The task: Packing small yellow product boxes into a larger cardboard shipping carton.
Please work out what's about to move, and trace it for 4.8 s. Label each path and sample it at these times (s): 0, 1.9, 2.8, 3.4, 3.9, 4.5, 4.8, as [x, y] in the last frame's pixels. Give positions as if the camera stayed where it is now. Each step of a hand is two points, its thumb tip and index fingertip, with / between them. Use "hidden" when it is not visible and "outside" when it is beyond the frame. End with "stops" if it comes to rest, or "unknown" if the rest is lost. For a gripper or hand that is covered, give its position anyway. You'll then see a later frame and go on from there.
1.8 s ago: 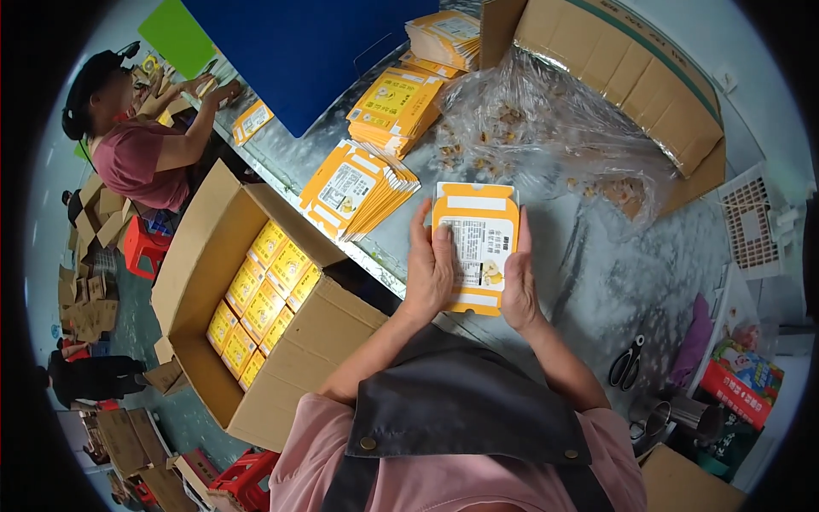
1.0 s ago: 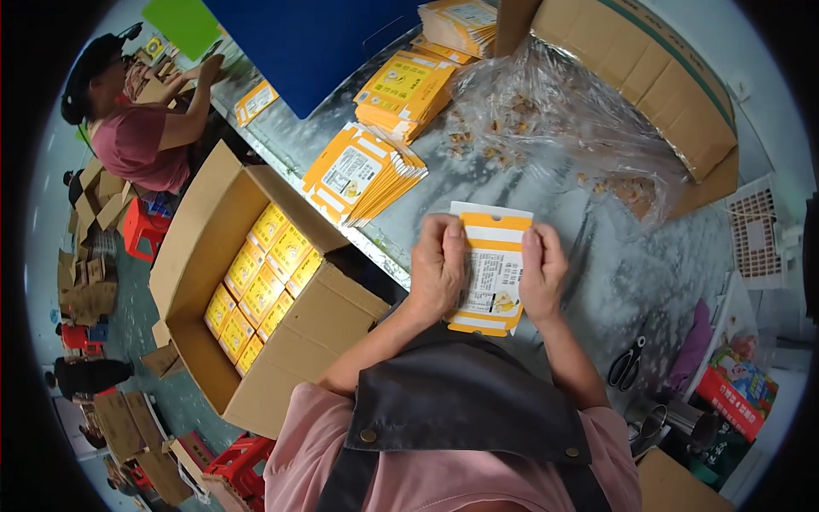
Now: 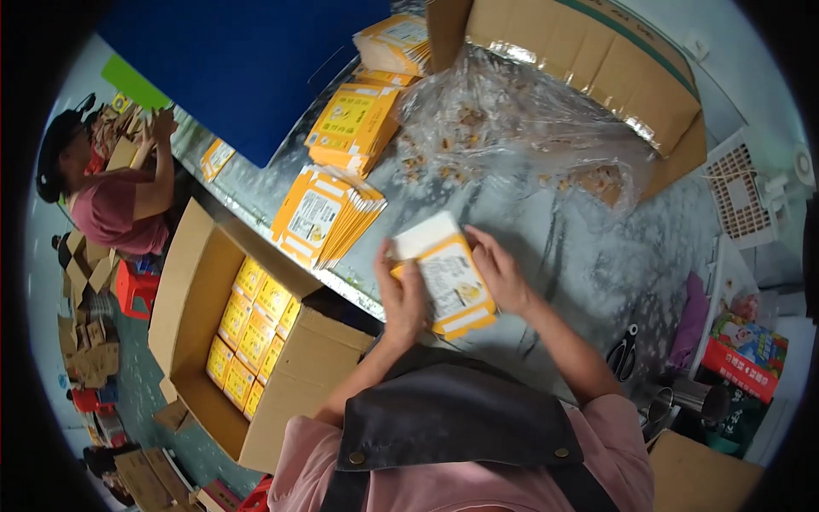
yellow product box: [445, 278] [422, 299] [422, 304] [420, 304] [441, 288] [477, 291] [475, 296]
bunch of clear-wrapped candies: hidden [543, 289] [565, 294] [565, 294] [524, 289] [521, 303] [522, 298]
left hand: [409, 265]/[386, 240] [425, 340]/[404, 277] [429, 346]/[403, 282] [426, 348]/[397, 286] [425, 322]/[437, 257] [452, 322]/[490, 264] [452, 327]/[483, 267]
right hand: [476, 253]/[475, 229] [547, 304]/[556, 274] [497, 270]/[501, 249] [469, 255]/[485, 224] [517, 332]/[531, 284] [513, 338]/[540, 282] [508, 345]/[529, 301]

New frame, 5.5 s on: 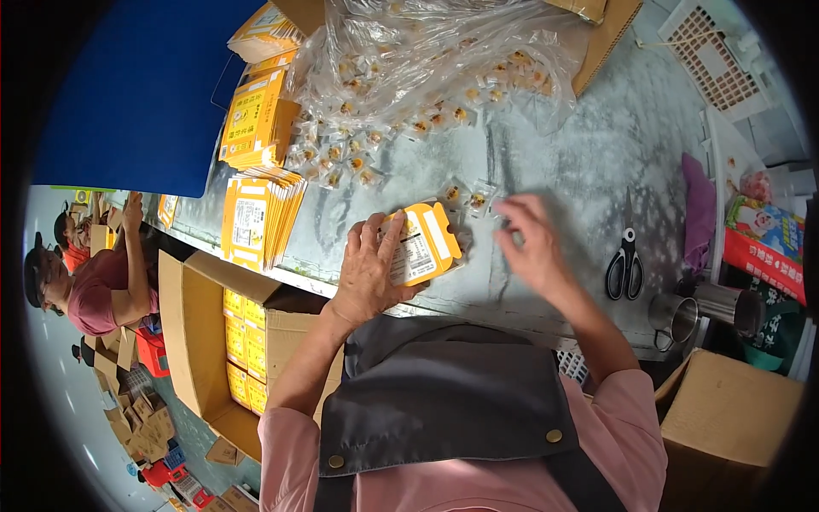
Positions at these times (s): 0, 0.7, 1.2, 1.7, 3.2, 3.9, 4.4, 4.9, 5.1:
yellow product box: [415, 246] [402, 245] [393, 244] [432, 224] [419, 262] [408, 270] [366, 259] [325, 225] [280, 286]
bunch of clear-wrapped candies: [476, 202] [433, 197] hidden hidden hidden hidden hidden hidden hidden
right hand: [499, 235]/[495, 208] [453, 207]/[446, 195] [429, 209]/[415, 204] [463, 232]/[493, 176] [447, 221]/[444, 229] [438, 232]/[442, 241] [391, 230]/[383, 194] [331, 221]/[331, 251] [303, 264]/[310, 280]

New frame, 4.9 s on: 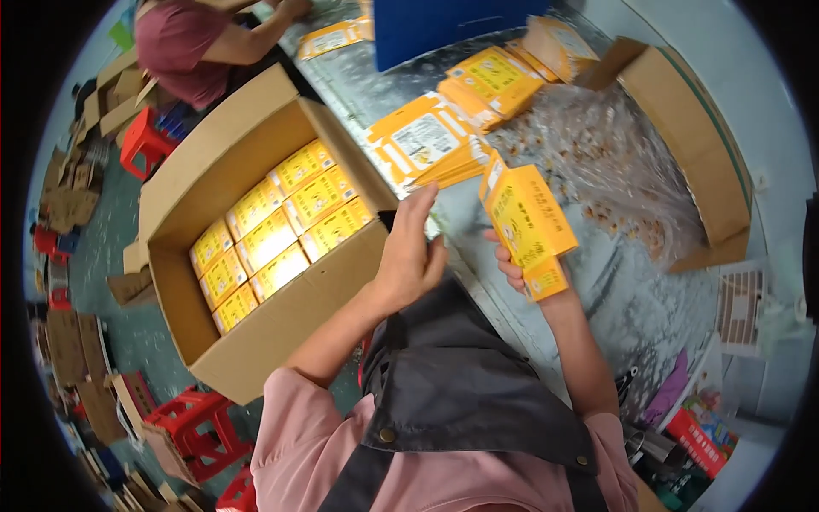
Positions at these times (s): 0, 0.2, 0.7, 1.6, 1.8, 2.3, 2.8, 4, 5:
yellow product box: [527, 220] [465, 227] [387, 274] [307, 164] [298, 168] stops
yellow product box: [420, 138] [420, 138] [420, 138] [420, 138] [420, 138] [433, 139] [499, 180] [572, 297] [552, 267]
left hand: [442, 237]/[439, 188] [441, 276]/[463, 227] [387, 319]/[375, 236] [323, 186]/[313, 152] [315, 159]/[306, 136] [408, 126]/[398, 120] [465, 178]/[444, 157] [553, 258]/[546, 256] [519, 238]/[510, 221]
right hand: [533, 222]/[492, 235] [481, 226]/[448, 238] [414, 267]/[395, 267] [449, 249]/[438, 258] [457, 207]/[453, 210] [453, 166]/[444, 176] [500, 192]/[511, 179] [598, 286]/[576, 280] [585, 243]/[597, 234]

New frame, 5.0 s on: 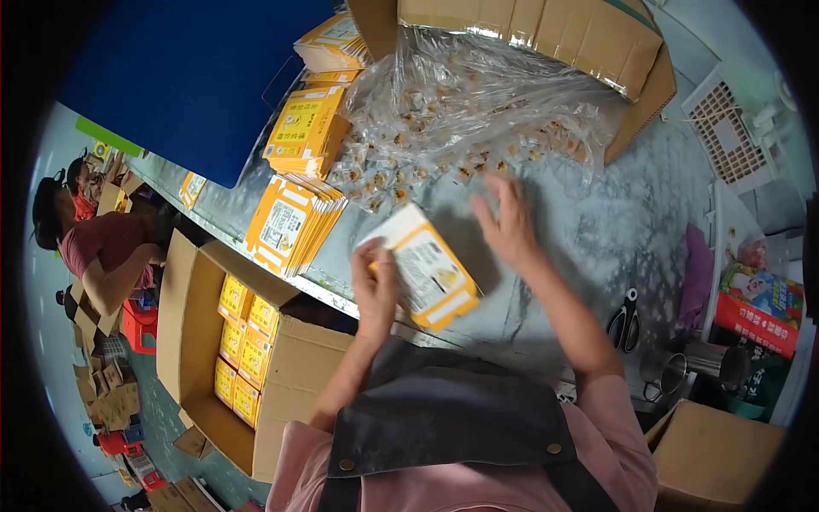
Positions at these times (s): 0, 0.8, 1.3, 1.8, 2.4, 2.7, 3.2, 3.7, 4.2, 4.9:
yellow product box: [424, 269] [400, 272] [387, 286] [385, 286] [387, 288] [389, 281] [435, 263] [439, 266] [431, 271] [441, 237]
bunch of clear-wrapped candies: hidden [490, 255] [501, 262] [482, 258] [497, 261] [465, 255] [479, 269] [487, 271] hidden hidden
left hand: [388, 257]/[378, 243] [394, 319]/[402, 252] [389, 332]/[370, 262] [396, 328]/[374, 262] [401, 329]/[374, 263] [396, 322]/[378, 254] [417, 299]/[435, 232] [421, 307]/[437, 239] [422, 308]/[430, 243] [465, 273]/[392, 228]
right hand: [471, 207]/[481, 186] [535, 222]/[527, 205] [496, 242]/[492, 216] [462, 239]/[462, 217] [411, 226]/[397, 206] [464, 269]/[450, 241] [481, 296]/[477, 242] [488, 290]/[490, 256] [470, 261]/[460, 249] [462, 275]/[493, 230]

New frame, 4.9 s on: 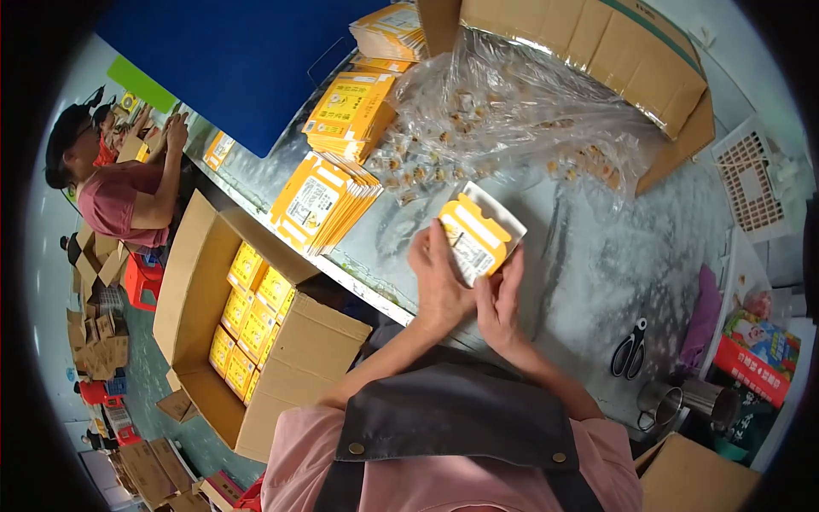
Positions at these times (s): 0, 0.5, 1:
yellow product box: [476, 238] [491, 258] [482, 280]
left hand: [489, 276]/[427, 222] [468, 253]/[455, 220] [448, 252]/[450, 250]
right hand: [488, 278]/[522, 239] [524, 257]/[525, 227] [525, 262]/[518, 246]

